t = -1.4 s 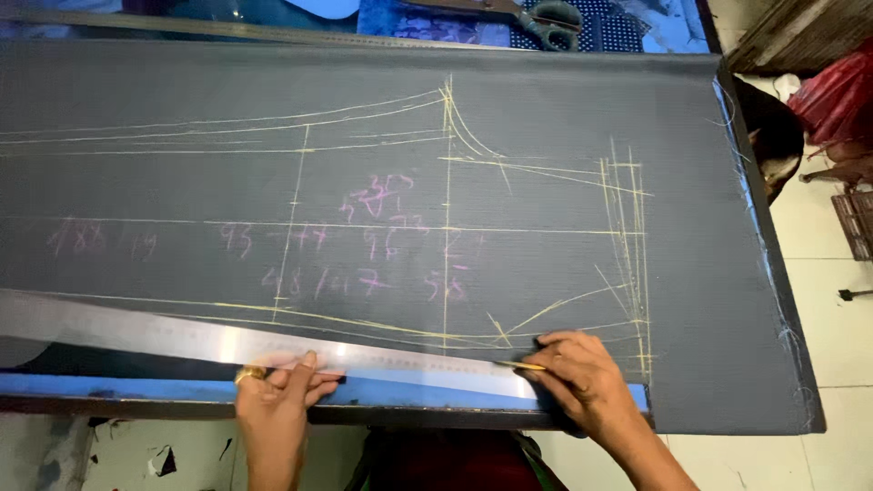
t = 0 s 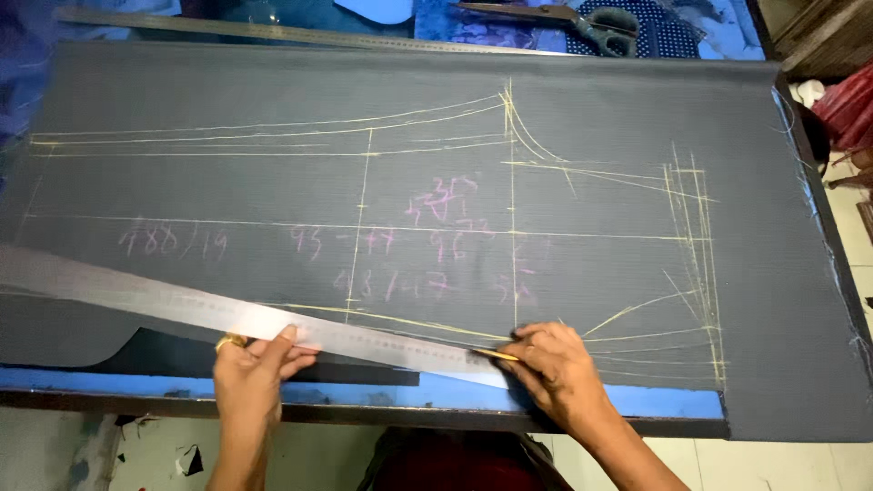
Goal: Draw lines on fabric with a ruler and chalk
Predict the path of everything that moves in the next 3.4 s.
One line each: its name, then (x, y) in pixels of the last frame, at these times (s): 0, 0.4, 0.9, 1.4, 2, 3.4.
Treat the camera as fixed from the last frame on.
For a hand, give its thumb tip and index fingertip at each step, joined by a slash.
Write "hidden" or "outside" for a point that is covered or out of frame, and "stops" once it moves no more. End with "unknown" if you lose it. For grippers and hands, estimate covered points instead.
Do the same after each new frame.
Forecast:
wide metal ruler: (252, 321) (313, 333) (353, 311) (478, 321) (466, 258) (395, 232)
yellow tailor's chalk: (498, 355) (405, 336) (557, 338) (797, 382) (667, 307) hidden
left hand: (292, 327)/(267, 341) (302, 330)/(289, 339) (335, 307)/(329, 306) (458, 307)/(448, 297) (441, 243)/(431, 250) (498, 235)/(488, 242)
right hand: (509, 363)/(500, 353) (410, 339)/(413, 339) (564, 350)/(553, 338) (800, 397)/(792, 405) (678, 317)/(674, 327) (551, 70)/(553, 75)

